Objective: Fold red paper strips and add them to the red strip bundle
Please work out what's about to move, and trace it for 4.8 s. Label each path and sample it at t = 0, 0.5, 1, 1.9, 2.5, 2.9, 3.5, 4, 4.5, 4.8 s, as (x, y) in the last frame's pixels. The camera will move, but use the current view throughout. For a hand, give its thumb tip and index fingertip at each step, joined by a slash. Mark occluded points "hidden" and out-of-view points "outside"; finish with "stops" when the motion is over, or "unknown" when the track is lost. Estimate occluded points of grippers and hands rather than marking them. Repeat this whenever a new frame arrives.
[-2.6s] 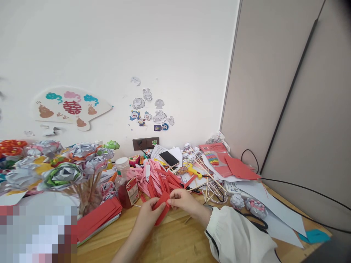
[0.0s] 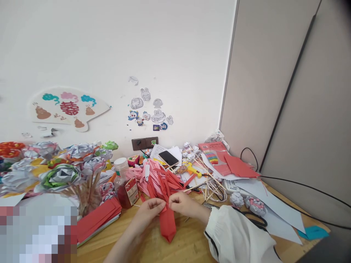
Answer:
folded red paper strip: (167, 221) (169, 224) (173, 221) (159, 197) (162, 198) (164, 197) (164, 200) (166, 205) (167, 206) (167, 202)
left hand: (168, 204)/(167, 207) (169, 208)/(167, 209) (173, 210)/(164, 214) (151, 190)/(150, 194) (160, 194)/(158, 195) (157, 194)/(158, 191) (163, 196)/(159, 196) (166, 198)/(163, 202) (167, 200)/(162, 207) (163, 197)/(157, 204)
right hand: (171, 207)/(173, 210) (171, 208)/(173, 211) (169, 205)/(172, 209) (171, 192)/(169, 198) (168, 195)/(168, 196) (171, 190)/(168, 189) (170, 195)/(164, 193) (166, 200)/(166, 199) (166, 202)/(169, 203) (171, 194)/(173, 197)

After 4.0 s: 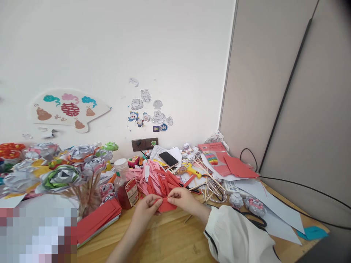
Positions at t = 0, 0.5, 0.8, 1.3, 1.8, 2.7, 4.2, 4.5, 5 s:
folded red paper strip: (166, 205) (167, 206) (167, 202) (166, 212) (161, 199) (166, 197) (167, 201) (166, 199) (167, 197)
left hand: (166, 199)/(163, 202) (167, 200)/(162, 207) (163, 197)/(157, 205) (169, 209)/(160, 221) (166, 199)/(161, 206) (160, 196)/(162, 193) (164, 197)/(160, 204) (163, 197)/(161, 200) (163, 196)/(163, 196)
right hand: (166, 200)/(166, 200) (166, 202)/(168, 204) (171, 195)/(173, 198) (168, 203)/(170, 207) (167, 198)/(168, 195) (171, 192)/(166, 192) (170, 196)/(172, 201) (170, 197)/(168, 201) (173, 192)/(169, 200)

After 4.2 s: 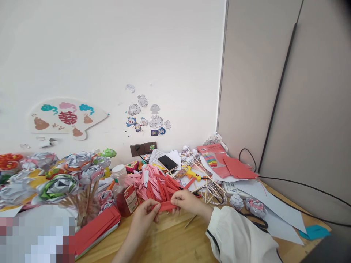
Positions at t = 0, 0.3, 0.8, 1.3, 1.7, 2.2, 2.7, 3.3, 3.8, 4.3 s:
folded red paper strip: (166, 206) (166, 205) (166, 202) (167, 210) (166, 208) (164, 205) (162, 206) (162, 208) (159, 210) (162, 203)
left hand: (163, 203)/(159, 210) (162, 203)/(160, 205) (162, 201)/(162, 202) (168, 206)/(166, 213) (165, 204)/(163, 208) (160, 206)/(160, 204) (161, 201)/(158, 208) (163, 201)/(162, 209) (158, 198)/(157, 212) (156, 199)/(158, 199)
right hand: (169, 201)/(172, 206) (169, 203)/(168, 206) (172, 197)/(168, 205) (165, 209)/(167, 212) (168, 207)/(168, 208) (168, 205)/(161, 205) (167, 208)/(163, 208) (162, 209)/(164, 206) (161, 210)/(170, 220) (166, 203)/(168, 206)

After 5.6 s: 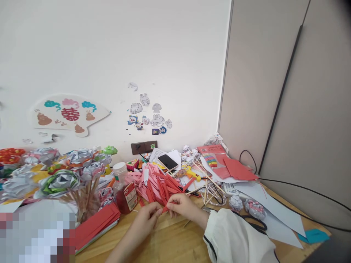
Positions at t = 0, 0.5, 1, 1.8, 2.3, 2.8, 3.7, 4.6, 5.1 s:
folded red paper strip: (165, 209) (164, 211) (170, 191) hidden hidden hidden hidden hidden hidden
left hand: (165, 210)/(162, 219) (163, 211)/(151, 220) (152, 201)/(145, 213) (147, 207)/(149, 211) (149, 205)/(151, 210) (149, 206)/(151, 208) (153, 207)/(156, 205) (160, 204)/(160, 201) (158, 204)/(158, 201)
right hand: (165, 206)/(168, 211) (166, 208)/(173, 211) (172, 189)/(179, 195) (163, 190)/(163, 187) (162, 184)/(162, 185) (151, 174)/(156, 169) (167, 179)/(164, 174) (173, 196)/(170, 189) (162, 171)/(163, 169)

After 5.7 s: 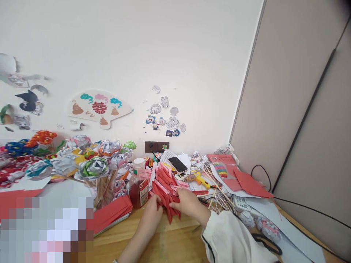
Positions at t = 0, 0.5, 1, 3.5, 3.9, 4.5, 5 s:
left hand: (159, 208)/(162, 204) (161, 210)/(165, 202) (154, 204)/(158, 208) (166, 212)/(171, 218) (169, 213)/(172, 222) (187, 245)/(189, 246) (172, 249)/(177, 230)
right hand: (171, 206)/(175, 196) (169, 211)/(170, 200) (172, 180)/(170, 175) unknown

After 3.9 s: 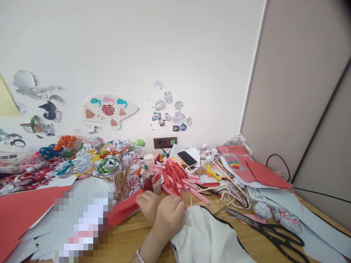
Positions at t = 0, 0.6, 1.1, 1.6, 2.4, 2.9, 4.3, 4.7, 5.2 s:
folded red paper strip: hidden (180, 213) (185, 213) (185, 211) (187, 214) stops
left hand: (181, 204)/(185, 212) (201, 232)/(203, 234) (187, 236)/(190, 219) (186, 237)/(190, 217) (187, 239)/(189, 219) stops

